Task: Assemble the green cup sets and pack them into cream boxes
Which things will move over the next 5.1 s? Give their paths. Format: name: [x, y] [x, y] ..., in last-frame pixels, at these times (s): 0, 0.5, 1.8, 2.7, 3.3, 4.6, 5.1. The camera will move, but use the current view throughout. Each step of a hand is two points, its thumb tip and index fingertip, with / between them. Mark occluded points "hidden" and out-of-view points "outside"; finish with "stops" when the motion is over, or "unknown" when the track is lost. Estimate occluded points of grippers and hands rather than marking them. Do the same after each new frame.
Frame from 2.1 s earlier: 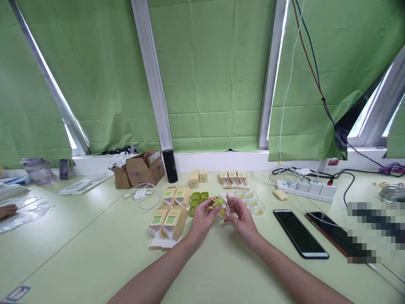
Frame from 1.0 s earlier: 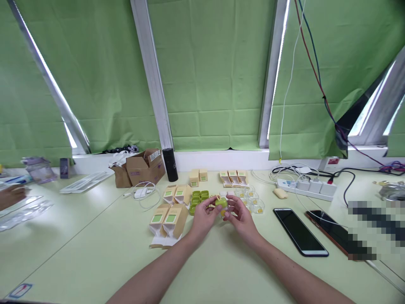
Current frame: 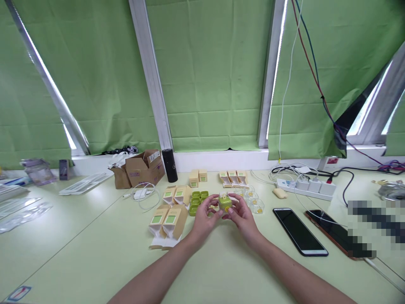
green cup lid: [225, 201] [227, 201] [221, 181] [222, 187] [225, 191] [225, 219] [226, 221]
small clear cup: [225, 208] [227, 207] [221, 185] [223, 190] [226, 194] [225, 226] [227, 229]
left hand: [224, 211]/[219, 197] [225, 213]/[221, 196] [221, 187]/[216, 179] [221, 193]/[216, 184] [219, 200]/[220, 189] [227, 229]/[229, 216] [220, 201]/[219, 196]
right hand: [228, 207]/[229, 196] [233, 205]/[230, 197] [220, 188]/[228, 175] [227, 193]/[231, 180] [231, 192]/[230, 191] [227, 186]/[224, 188] [226, 181]/[223, 184]

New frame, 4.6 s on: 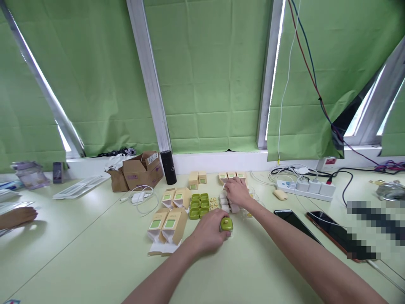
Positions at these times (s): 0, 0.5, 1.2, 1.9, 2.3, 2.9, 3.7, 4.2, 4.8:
cream box with green label: [223, 177] [223, 177] [213, 181] [223, 190] [224, 204] [215, 184] [225, 191] stops
left hand: [229, 233]/[231, 220] [222, 204]/[221, 199] [214, 185]/[213, 186] [226, 202]/[215, 187] [209, 200]/[215, 198] [218, 197]/[209, 183] [221, 198]/[213, 186] [224, 205]/[221, 190] [222, 200]/[221, 191]
right hand: [228, 189]/[225, 190] [226, 183]/[223, 186] [232, 214]/[222, 211] [234, 206]/[233, 191] [238, 210]/[231, 192] [236, 208]/[233, 193] [238, 204]/[229, 194] [238, 202]/[230, 192] [235, 205]/[230, 194]

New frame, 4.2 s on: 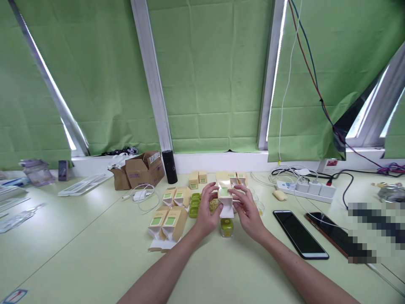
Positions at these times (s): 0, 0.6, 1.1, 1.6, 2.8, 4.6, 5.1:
left hand: [223, 204]/[220, 189] [221, 199]/[219, 190] [223, 201]/[221, 190] [234, 220]/[224, 187] [223, 204]/[218, 190] unknown
right hand: [236, 201]/[229, 191] [232, 204]/[228, 193] [233, 201]/[229, 192] [236, 198]/[233, 189] [235, 203]/[228, 194] [232, 203]/[226, 197] [229, 208]/[223, 199]

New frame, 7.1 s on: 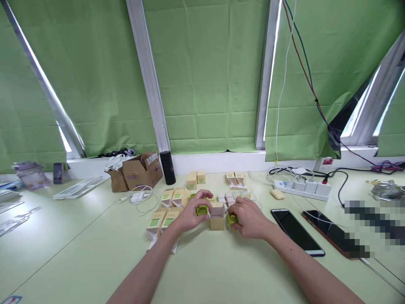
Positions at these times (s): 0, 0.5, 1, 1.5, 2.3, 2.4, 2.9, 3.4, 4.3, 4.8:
green cup lid: [232, 218] [232, 214] [229, 196] [226, 200] [224, 205] [224, 206] [221, 214] [220, 214] [221, 216] [222, 218]
small clear cup: [232, 225] [231, 223] [223, 198] [221, 202] [221, 208] [222, 211] hidden hidden hidden hidden
left hand: [211, 216]/[212, 214] [212, 205]/[215, 201] [213, 209]/[216, 195] [213, 210]/[216, 195] [213, 213]/[217, 196] stops
right hand: [236, 226]/[233, 219] [235, 221]/[233, 215] [231, 202]/[228, 191] [228, 206]/[223, 195] [226, 212]/[222, 201] [225, 213]/[223, 203] [224, 219]/[222, 213] [225, 211]/[221, 214] [224, 212]/[221, 217] [228, 208]/[222, 210]

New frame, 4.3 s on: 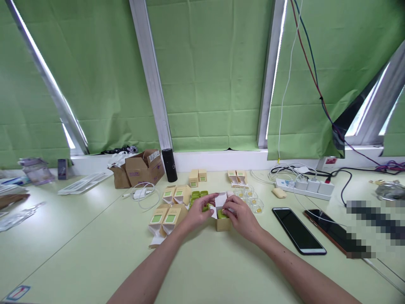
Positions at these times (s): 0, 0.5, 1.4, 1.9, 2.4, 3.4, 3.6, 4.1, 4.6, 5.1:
left hand: [215, 211]/[219, 194] [215, 210]/[219, 194] [221, 210]/[219, 197] [221, 213]/[218, 198] [221, 214]/[218, 198] [221, 214]/[218, 198] [221, 214]/[218, 198] [220, 212]/[218, 202] [220, 213]/[219, 208] [217, 208]/[217, 208]
right hand: [225, 209]/[223, 214] [229, 205]/[224, 208] [236, 198]/[234, 194] [235, 199]/[233, 194] [234, 204]/[235, 198] [226, 210]/[229, 202] [226, 210]/[228, 202] [226, 210]/[228, 200] [229, 208]/[230, 201] [229, 212]/[229, 212]

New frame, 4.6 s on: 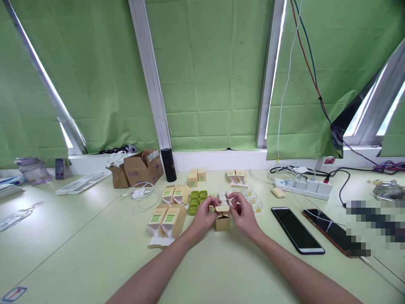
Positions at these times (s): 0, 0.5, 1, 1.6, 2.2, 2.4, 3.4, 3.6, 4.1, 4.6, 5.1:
cream box with green label: [222, 220] [223, 220] [222, 220] [222, 219] [223, 219] [223, 219] [223, 218] [224, 217] [224, 218] [226, 217] [212, 179]
left hand: [219, 213]/[218, 208] [216, 208]/[216, 208] [216, 215]/[219, 216] [215, 217]/[215, 221] [216, 220]/[214, 225] [216, 217]/[215, 223] [209, 210]/[216, 207] [210, 210]/[215, 214] [215, 209]/[217, 209] [225, 224]/[231, 209] [209, 188]/[216, 178]
right hand: [228, 208]/[229, 201] [229, 212]/[228, 212] [230, 215]/[229, 214] [232, 218]/[230, 219] [232, 221]/[231, 223] [232, 221]/[231, 223] [233, 220]/[229, 213] [236, 215]/[231, 209] [240, 211]/[234, 207] [236, 206]/[234, 208] [235, 207]/[232, 207]

